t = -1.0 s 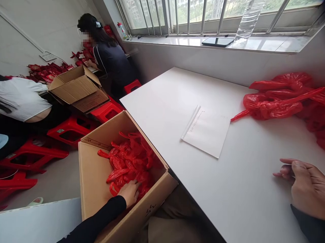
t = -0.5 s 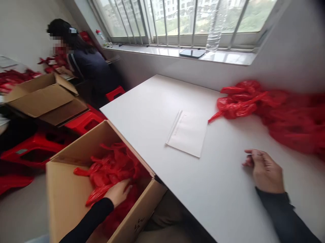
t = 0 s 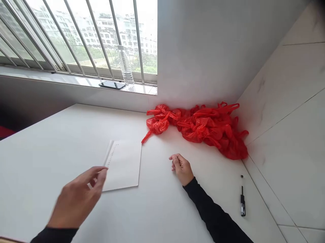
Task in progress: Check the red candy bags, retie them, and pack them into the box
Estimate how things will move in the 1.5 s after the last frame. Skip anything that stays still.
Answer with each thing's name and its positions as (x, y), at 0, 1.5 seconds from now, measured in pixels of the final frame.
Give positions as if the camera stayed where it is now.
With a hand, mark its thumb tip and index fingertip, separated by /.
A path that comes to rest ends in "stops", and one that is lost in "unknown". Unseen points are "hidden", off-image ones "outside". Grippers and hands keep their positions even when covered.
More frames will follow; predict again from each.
red plastic candy bag: (158, 124) (158, 165)
right hand: (174, 156)/(170, 161) (168, 165)/(167, 165)

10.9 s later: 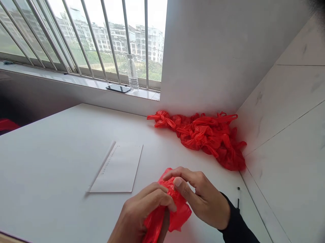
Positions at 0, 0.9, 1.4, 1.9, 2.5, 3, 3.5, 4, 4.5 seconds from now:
red plastic candy bag: (170, 202) (162, 208) (151, 200) (150, 195) (145, 201) (146, 202) (153, 203) (141, 213) outside
right hand: (175, 180)/(163, 182) (180, 168)/(186, 177) (180, 158)/(180, 172) (175, 158)/(177, 168) (148, 194)/(137, 181) unknown

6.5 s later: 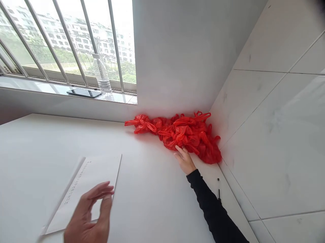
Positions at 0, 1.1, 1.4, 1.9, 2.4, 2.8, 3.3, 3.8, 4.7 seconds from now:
red plastic candy bag: (173, 138) (148, 179) (149, 184) (147, 190) (146, 199) (138, 204) (140, 204) (137, 204) (134, 216)
red plastic candy bag: hidden (183, 140) (183, 140) (183, 140) (183, 140) (183, 140) (180, 150) (181, 148) (179, 148)
left hand: (110, 194)/(106, 186) (140, 192)/(133, 182) (139, 195)/(137, 188) (131, 200)/(130, 196) (137, 203)/(137, 196) (114, 195)/(113, 194) (96, 204)/(101, 202) (108, 202)/(105, 195) (117, 216)/(102, 214)
right hand: (173, 153)/(175, 146) (150, 188)/(139, 184) (158, 177)/(152, 161) (160, 177)/(158, 179) (160, 183)/(155, 181) (162, 179)/(168, 183) (177, 156)/(173, 153) (188, 147)/(190, 140) (171, 179)/(164, 162)

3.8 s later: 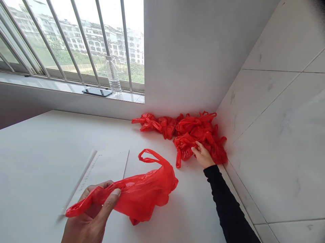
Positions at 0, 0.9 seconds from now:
red plastic candy bag: (144, 194) (141, 203)
left hand: (119, 189)/(115, 184) (127, 201)/(114, 198)
right hand: (192, 145)/(194, 139) (177, 173)/(170, 156)

